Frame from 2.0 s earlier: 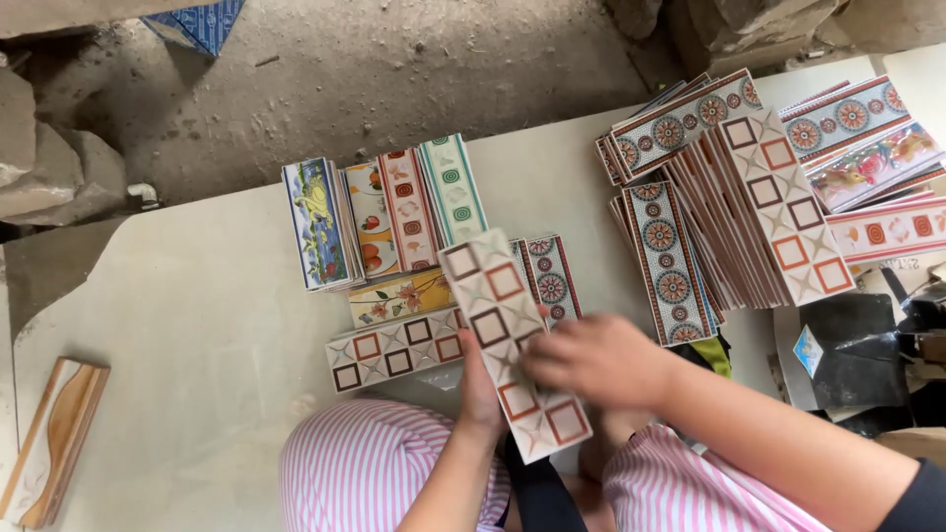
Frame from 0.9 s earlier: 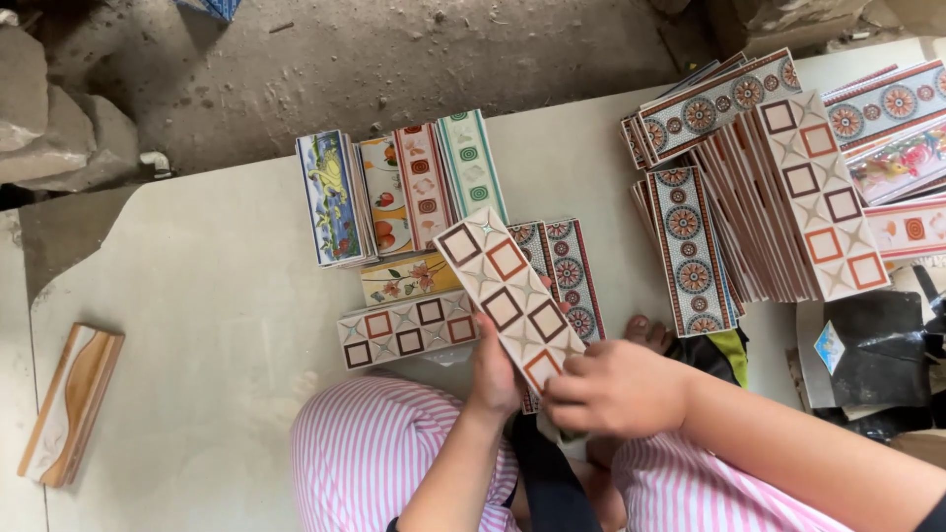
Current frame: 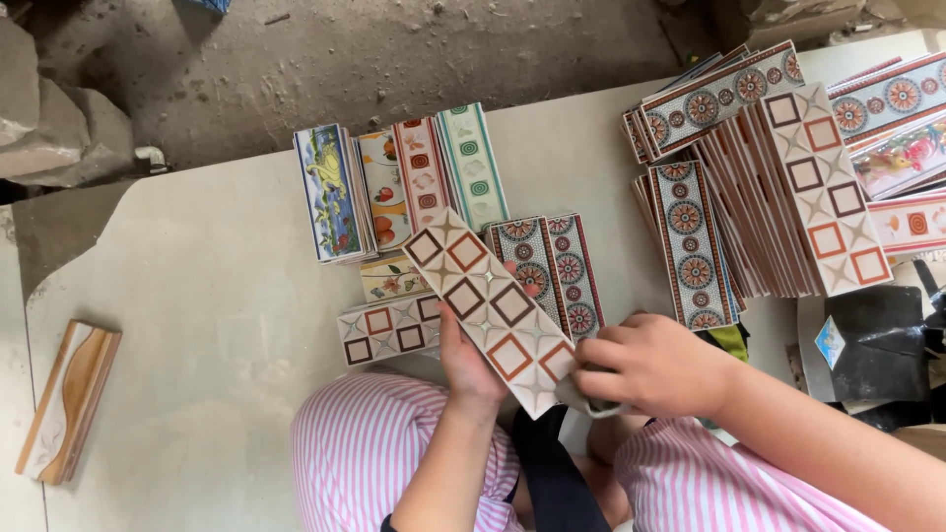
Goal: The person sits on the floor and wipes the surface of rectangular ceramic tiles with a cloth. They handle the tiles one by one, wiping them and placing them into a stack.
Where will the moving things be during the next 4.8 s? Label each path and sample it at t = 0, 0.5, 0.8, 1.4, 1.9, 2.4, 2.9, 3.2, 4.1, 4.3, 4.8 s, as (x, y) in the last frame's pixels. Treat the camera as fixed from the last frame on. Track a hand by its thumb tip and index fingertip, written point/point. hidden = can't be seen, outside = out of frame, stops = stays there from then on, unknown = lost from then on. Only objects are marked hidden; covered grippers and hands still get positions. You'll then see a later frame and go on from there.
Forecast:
square-and-star patterned tile: (492, 312) (495, 305) (568, 342) (575, 354) (578, 359) (576, 353) (534, 321) (534, 322) (570, 342) (563, 338) (583, 355)
gray-green cloth: (591, 395) (583, 397) (594, 314) (585, 307) (598, 299) (608, 286) (577, 354) (571, 409) (612, 215) (576, 267) (578, 389)
left hand: (443, 300)/(479, 262) (449, 299)/(499, 265) (530, 323)/(580, 305) (536, 318)/(569, 311) (546, 324)/(588, 318) (546, 319)/(599, 319) (494, 303)/(556, 288) (491, 302)/(553, 287) (533, 318)/(594, 312) (517, 310)/(559, 297) (535, 327)/(572, 314)
right hand: (590, 402)/(587, 379) (586, 387)/(571, 378) (590, 310)/(581, 295) (591, 326)/(583, 319) (593, 308)/(592, 287) (607, 297)/(606, 276) (597, 363)/(582, 358) (589, 403)/(580, 401) (647, 249)/(641, 185) (573, 428)/(557, 326) (539, 422)/(523, 318)

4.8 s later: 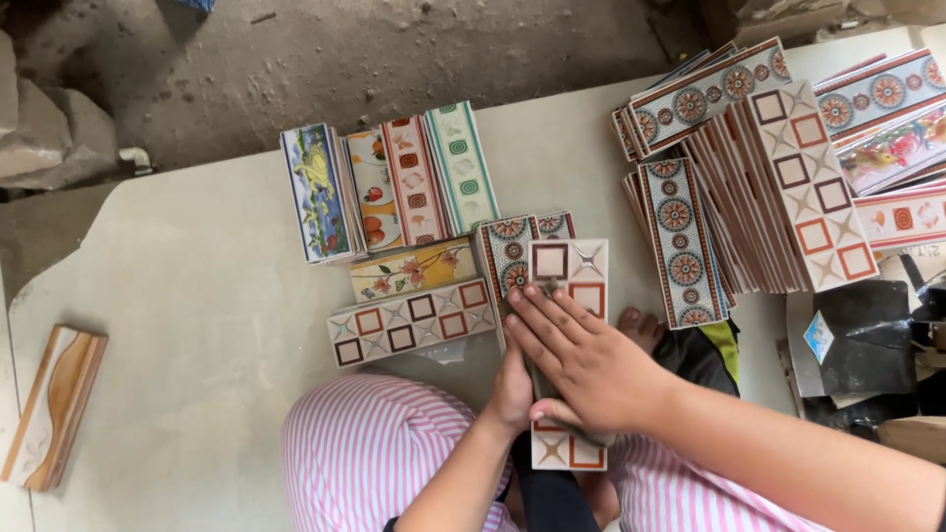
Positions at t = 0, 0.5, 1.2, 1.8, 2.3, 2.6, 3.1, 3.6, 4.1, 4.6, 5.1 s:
square-and-star patterned tile: (569, 356) (572, 380) (569, 374) (437, 317) (398, 325) (413, 321) (414, 325) stops
gray-green cloth: (562, 392) (605, 320) (689, 250) (576, 354) (540, 373) (547, 387) (547, 390) (550, 386) (559, 381) (585, 374) (771, 251)
left hand: (521, 328)/(559, 315) (528, 344)/(601, 356) (533, 347)/(595, 340) (423, 337)/(411, 315) (399, 343)/(365, 353) (414, 343)/(386, 352) (404, 336)/(396, 343) (411, 334)/(392, 353) (468, 353)/(470, 275) (460, 325)/(474, 275) (630, 338)/(645, 300)
right hand: (523, 425)/(506, 320) (555, 300)/(589, 244) (663, 217)/(700, 240) (529, 318)/(527, 315) (494, 336)/(495, 341) (495, 348)/(495, 357) (494, 355)/(495, 360) (499, 350)/(501, 353) (512, 342)/(511, 348) (546, 331)/(541, 333) (762, 212)/(789, 212)

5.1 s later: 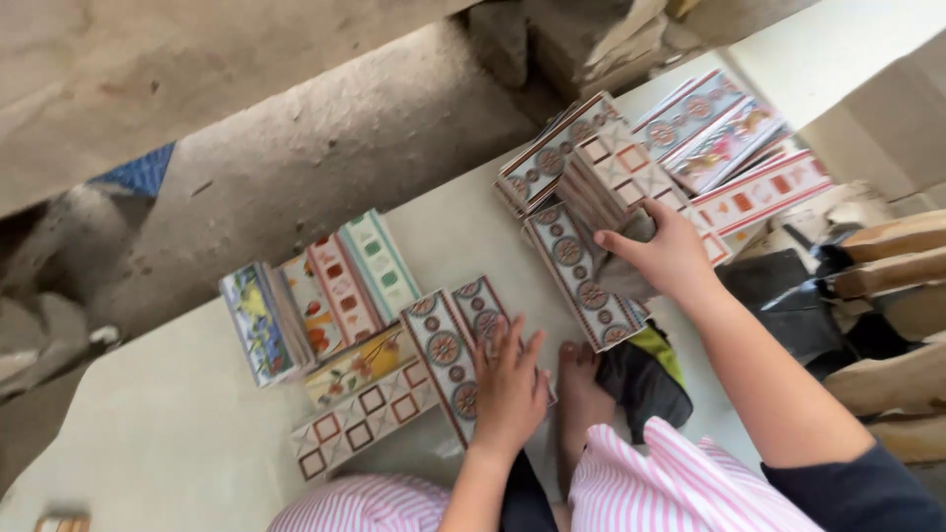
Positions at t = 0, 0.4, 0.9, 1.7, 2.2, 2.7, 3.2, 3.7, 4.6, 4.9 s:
square-and-star patterned tile: (650, 197) (634, 186) (548, 209) (443, 396) (462, 396) (469, 395) (463, 402) (471, 405) (457, 405) (441, 399)
gray-green cloth: (624, 263) (655, 254) (601, 296) (446, 342) (423, 386) (445, 367) (446, 308) (439, 328) (422, 362) (435, 332)
left hand: (545, 371)/(543, 334) (530, 351)/(534, 326) (515, 355)/(521, 327) (393, 392)/(465, 356) (415, 387)/(466, 378) (425, 385)/(503, 382) (464, 408)/(493, 382) (481, 427)/(494, 370) (441, 426)/(484, 408) (422, 428)/(472, 381)
right hand: (601, 236)/(628, 228) (640, 250)/(691, 194) (584, 284)/(598, 258) (446, 367)/(426, 304) (445, 396)/(410, 397) (469, 381)/(433, 369) (469, 313)/(444, 312) (458, 342)/(433, 334) (451, 388)/(408, 356) (476, 360)/(422, 328)

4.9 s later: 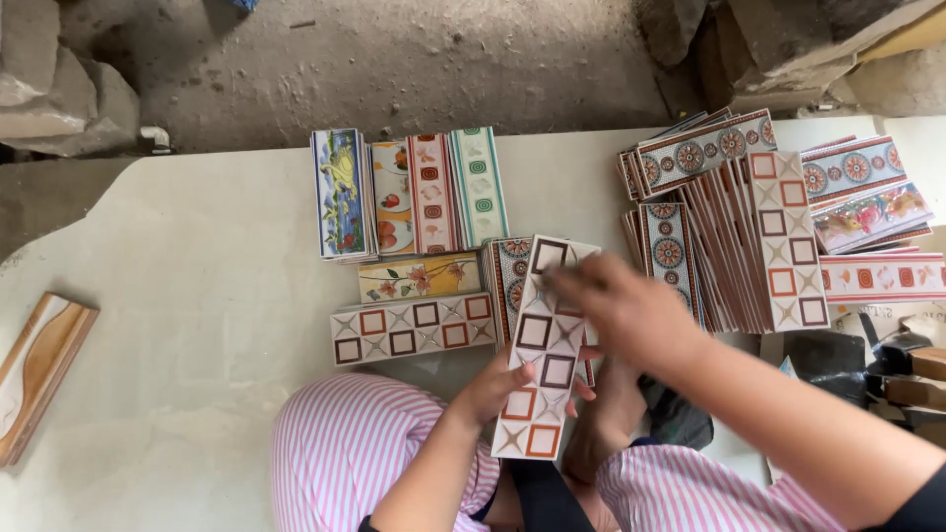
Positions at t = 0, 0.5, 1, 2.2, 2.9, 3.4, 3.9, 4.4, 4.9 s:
square-and-star patterned tile: (548, 349) (534, 347) (535, 349) (550, 348) (523, 331) (480, 292) (477, 295) (508, 321) (509, 313)
gray-green cloth: (559, 281) (586, 267) (585, 310) (543, 321) (535, 333) (523, 391) (518, 398) (543, 366) (546, 397)
left hand: (534, 370)/(578, 343) (507, 354)/(569, 329) (509, 359)/(569, 334) (508, 326)/(578, 340) (485, 316)/(545, 309) (470, 306)/(508, 288) (458, 303)/(491, 274) (464, 308)/(544, 297) (470, 306)/(552, 299)
right hand: (588, 325)/(551, 272) (610, 284)/(582, 268) (599, 327)/(570, 314) (566, 342)/(536, 313) (558, 362)/(525, 320) (553, 406)/(509, 394) (553, 419)/(507, 410) (571, 389)/(526, 359) (564, 423)/(534, 416)

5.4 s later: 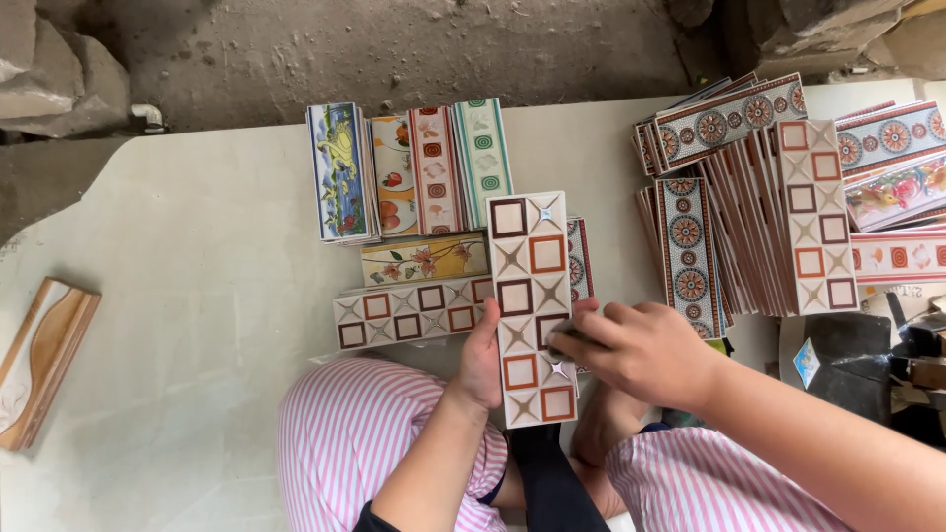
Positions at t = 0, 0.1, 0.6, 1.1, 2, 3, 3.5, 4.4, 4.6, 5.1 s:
square-and-star patterned tile: (534, 310) (539, 315) (548, 316) (567, 335) (569, 332) (568, 342) (561, 336) (554, 332) (569, 343) (580, 360)
gray-green cloth: (563, 340) (567, 329) (549, 399) (568, 273) (551, 344) (580, 286) (579, 301) (557, 335) (592, 268) (587, 279)
left hand: (491, 300)/(562, 291) (499, 300)/(563, 292) (508, 303)/(571, 289) (529, 321)/(592, 318) (529, 325)/(583, 323) (535, 319)/(595, 332) (532, 316)/(588, 322) (517, 303)/(567, 307) (539, 310)/(604, 325) (536, 324)/(615, 343)
right hand: (585, 350)/(558, 335) (585, 338)/(566, 326) (569, 412)/(539, 400) (583, 299)/(562, 276) (606, 429)/(551, 343) (591, 301)/(572, 286) (593, 318)/(571, 297) (579, 363)/(554, 336) (614, 291)/(592, 261) (598, 299)/(579, 263)

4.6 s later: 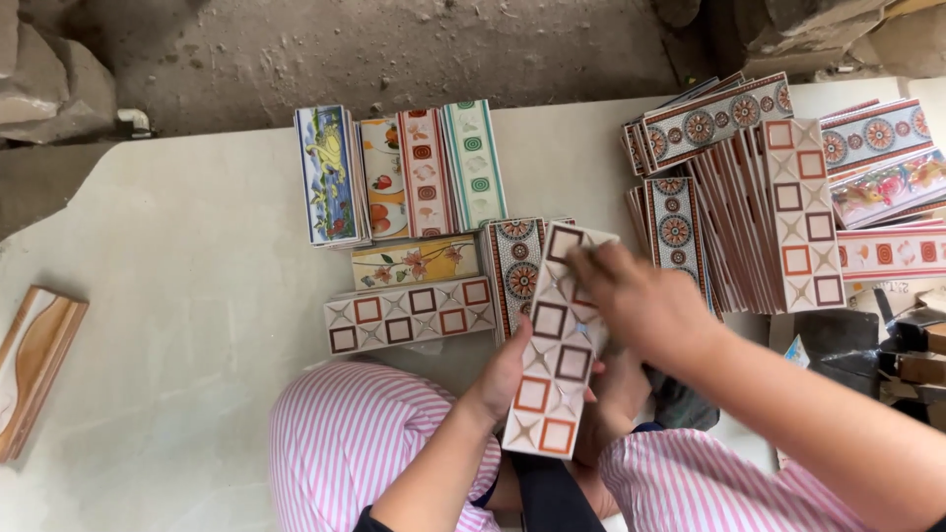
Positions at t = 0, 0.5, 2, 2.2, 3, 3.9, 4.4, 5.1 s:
square-and-star patterned tile: (560, 341) (572, 359) (557, 336) (557, 338) (438, 306) (410, 316) stops
gray-green cloth: (582, 266) (577, 277) (533, 347) (530, 356) (562, 372) (550, 385) (563, 386) (608, 340)
left hand: (530, 309)/(596, 323) (527, 323)/(607, 341) (510, 311)/(578, 339) (507, 304)/(571, 331) (397, 309)/(421, 288) (387, 344)/(394, 351) (423, 328)/(406, 339) (452, 325)/(465, 272)
right hand: (605, 289)/(582, 259) (589, 297)/(570, 262) (554, 364)/(532, 341) (561, 377)/(529, 351) (539, 367)/(527, 363) (527, 368)/(518, 358) (541, 370)/(532, 359) (600, 318)/(591, 307)

